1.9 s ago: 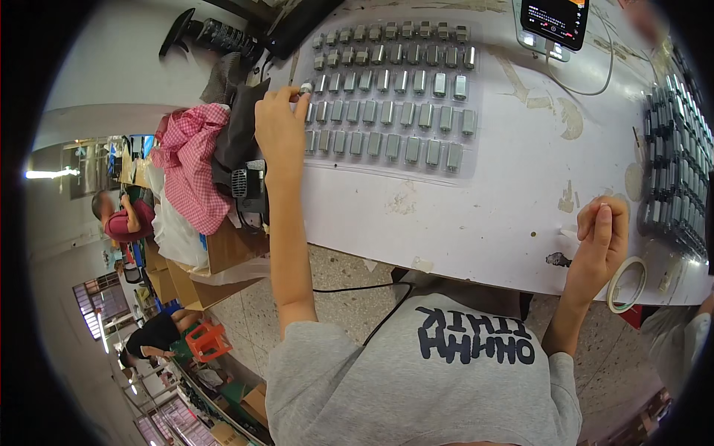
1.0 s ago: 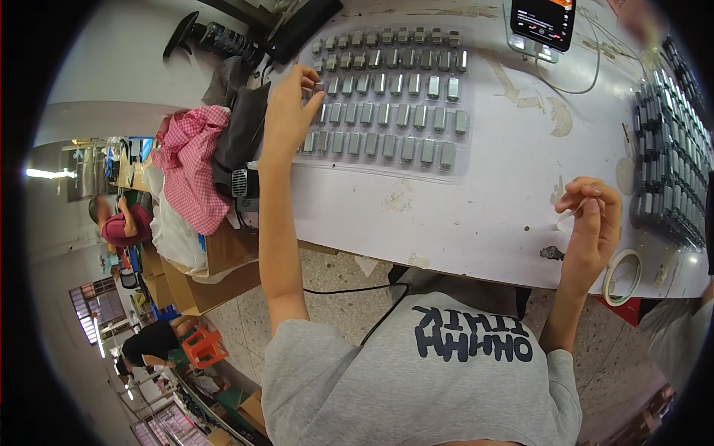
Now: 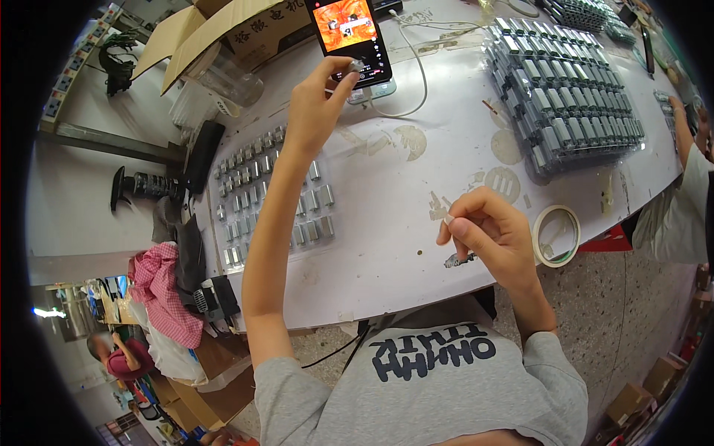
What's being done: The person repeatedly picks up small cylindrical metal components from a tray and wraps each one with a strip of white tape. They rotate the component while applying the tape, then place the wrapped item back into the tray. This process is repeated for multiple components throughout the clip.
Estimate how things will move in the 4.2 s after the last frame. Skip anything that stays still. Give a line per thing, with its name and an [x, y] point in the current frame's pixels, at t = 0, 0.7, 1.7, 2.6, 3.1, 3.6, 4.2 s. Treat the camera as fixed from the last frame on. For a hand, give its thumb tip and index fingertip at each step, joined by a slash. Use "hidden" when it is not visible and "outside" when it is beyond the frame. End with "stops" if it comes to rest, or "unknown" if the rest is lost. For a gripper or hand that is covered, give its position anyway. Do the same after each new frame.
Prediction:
small silver motor: [357, 67] [417, 206] [445, 265] [420, 264] [410, 262] [428, 296] [466, 259]
left hand: [355, 77]/[352, 66] [424, 235]/[419, 176] [424, 297]/[429, 256] [437, 300]/[408, 232] [416, 277]/[415, 248] [459, 323]/[428, 282] [459, 294]/[455, 246]
right hand: [457, 226]/[451, 223] [442, 256]/[444, 249] [426, 284]/[447, 268] [427, 292]/[407, 262] [441, 286]/[449, 276] [450, 299]/[447, 282] [448, 278]/[468, 269]

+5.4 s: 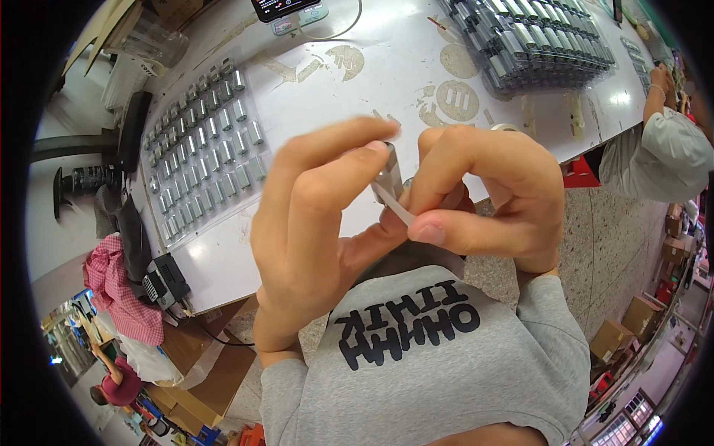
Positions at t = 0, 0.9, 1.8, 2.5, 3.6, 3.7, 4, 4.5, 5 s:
roll of white tape: [505, 129] [505, 129] [505, 129] [505, 129] [478, 146] [476, 145] [483, 152] [494, 163] [504, 175]
small silver motor: [386, 174] [357, 177] [346, 180] [358, 204] [376, 154] [372, 155] [382, 172] [417, 142] [396, 153]
left hand: [422, 208]/[385, 155] [356, 182]/[359, 128] [380, 186]/[346, 131] [410, 303]/[342, 159] [396, 188]/[368, 109] [391, 190]/[364, 110] [414, 209]/[376, 130] [436, 201]/[374, 80] [408, 184]/[386, 109]
right hand: [413, 235]/[432, 214] [417, 224]/[419, 213] [417, 182]/[433, 178] [386, 197]/[391, 182] [396, 163]/[414, 161] [400, 162]/[414, 160] [416, 176]/[419, 176] [432, 136]/[415, 164] [439, 135]/[436, 146]

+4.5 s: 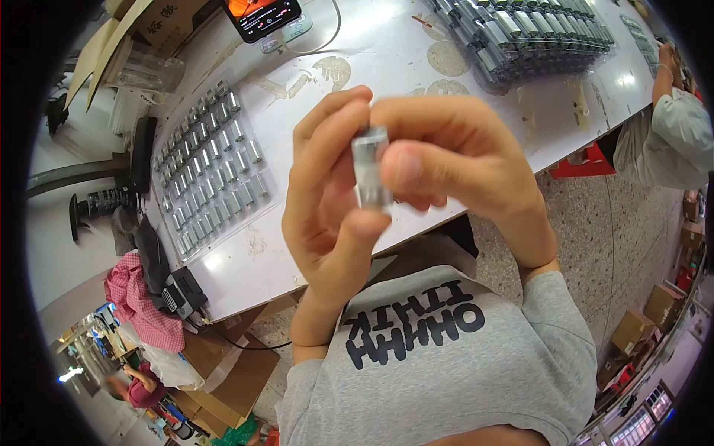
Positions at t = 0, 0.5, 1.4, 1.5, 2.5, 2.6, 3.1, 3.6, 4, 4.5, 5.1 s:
roll of white tape: [466, 177] [479, 188] hidden hidden [430, 153] [420, 161] [375, 168] [381, 167] [376, 168] [370, 166] [368, 173]
small silver motor: [371, 168] [367, 173] [357, 191] [351, 170] [342, 189] [339, 181] [189, 189] [183, 218] [167, 193] hidden hidden
small silver motor: [182, 188] [182, 188] [182, 188] [182, 188] [182, 188] [182, 188] [182, 188] [182, 188] [182, 188] [182, 188] [108, 243]
left hand: [395, 227]/[330, 106] [387, 200]/[348, 133] [384, 254]/[311, 142] [373, 223]/[316, 129] [344, 197]/[355, 178] [342, 180]/[355, 169] [187, 201]/[182, 188] [180, 232]/[174, 221] [158, 199]/[155, 191] [172, 197]/[168, 192] [183, 195]/[173, 185]
right hand: [376, 166]/[376, 189] [401, 154]/[406, 163] [385, 201]/[390, 188] [382, 185]/[390, 174] [355, 228]/[360, 231] [347, 249]/[352, 249] [374, 183]/[379, 171] [369, 91]/[368, 101] [357, 110]/[359, 117] [358, 120]/[358, 126] [365, 85]/[345, 108]

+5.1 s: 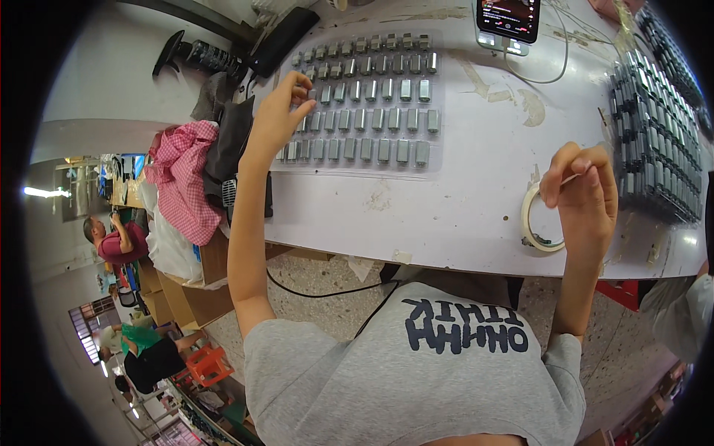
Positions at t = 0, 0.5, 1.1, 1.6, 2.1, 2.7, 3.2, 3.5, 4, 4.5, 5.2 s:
roll of white tape: [544, 216] [548, 240] [587, 244] hidden hidden hidden [604, 227] [608, 229] [595, 228] [582, 226] [587, 249]
small silver motor: [311, 95] [377, 76] outside [567, 185] [547, 231] [551, 232] [554, 233] [559, 237] [565, 197] [582, 174] [553, 195]
left hand: [314, 103]/[308, 88] [382, 88]/[383, 68] outside [560, 213]/[578, 148] [544, 258]/[567, 194] [550, 247]/[584, 206] [569, 274]/[551, 178] [587, 283]/[533, 166] [568, 216]/[559, 168] [561, 206]/[572, 134] [541, 204]/[584, 169]
right hand: [594, 167]/[574, 169] [541, 220]/[537, 193] [596, 263]/[593, 261] [587, 230]/[584, 224] [565, 257]/[575, 250] [552, 241]/[574, 235] [583, 237]/[579, 242] [575, 238]/[571, 233] [567, 205]/[558, 164] [581, 186]/[572, 209] [592, 227]/[585, 221]

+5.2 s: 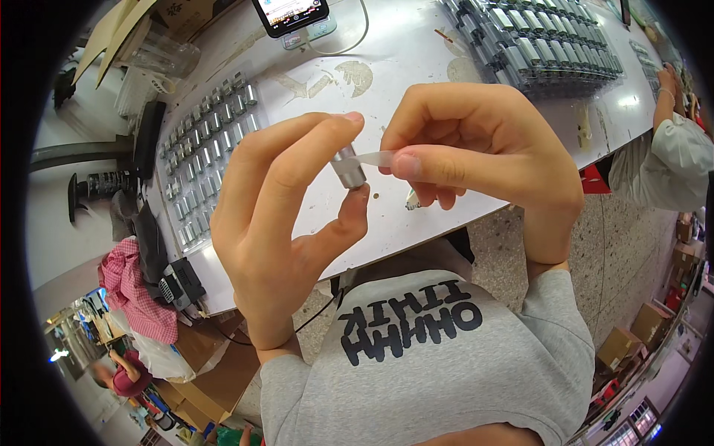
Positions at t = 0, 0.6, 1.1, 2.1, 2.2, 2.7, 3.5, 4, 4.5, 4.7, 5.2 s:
roll of white tape: [414, 200] [415, 199] [417, 199] hidden hidden [450, 154] hidden hidden hidden [437, 178] [389, 212]
small silver motor: [347, 165] [341, 156] [342, 172] [350, 189] [364, 167] [387, 143] [346, 176] [338, 169] [344, 202] [356, 202] [332, 180]
left hand: [347, 180]/[343, 121] [344, 177]/[336, 117] [348, 190]/[335, 127] [383, 211]/[335, 130] [382, 181]/[335, 113] [392, 179]/[357, 105] [353, 222]/[336, 127] [367, 204]/[311, 122] [389, 209]/[293, 164] [394, 201]/[301, 155] [373, 185]/[284, 144]
right hand: [399, 174]/[398, 169] [391, 214]/[409, 208] [391, 175]/[421, 176] [368, 178]/[369, 182] [371, 158]/[370, 166] [394, 153]/[403, 139] [397, 188]/[406, 178] [395, 197]/[403, 178] [384, 235]/[407, 204] [385, 231]/[407, 219] [360, 265]/[367, 259]

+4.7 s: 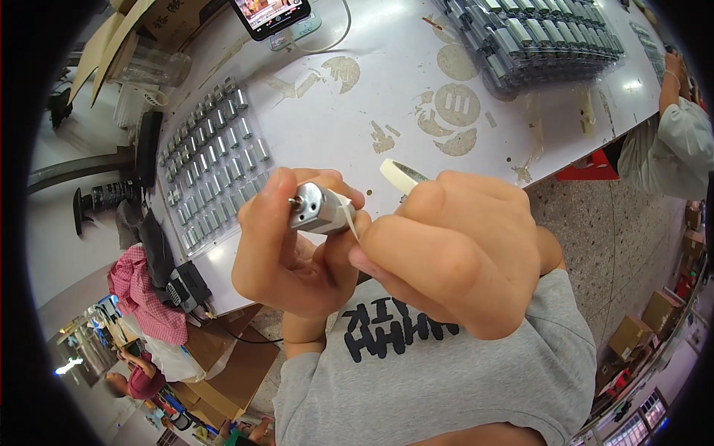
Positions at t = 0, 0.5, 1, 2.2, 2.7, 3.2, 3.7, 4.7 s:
roll of white tape: [406, 178] [360, 217] [366, 255] hidden hidden hidden [398, 206] [390, 218]
small silver motor: [321, 210] [302, 187] [283, 216] [283, 221] [293, 216] [314, 176] [313, 195] [322, 159]
left hand: [368, 204]/[258, 169] [348, 187]/[249, 156] [330, 206]/[218, 194] [303, 249]/[246, 161] [271, 279]/[272, 152] [307, 196]/[291, 128] [307, 225]/[293, 145] [330, 179]/[308, 118]
right hand: [357, 237]/[369, 227] [337, 271]/[335, 267] [331, 274]/[339, 276] [349, 200]/[359, 189] [330, 210]/[350, 194] [333, 200]/[354, 203] [365, 185]/[370, 199] [337, 165]/[335, 193]

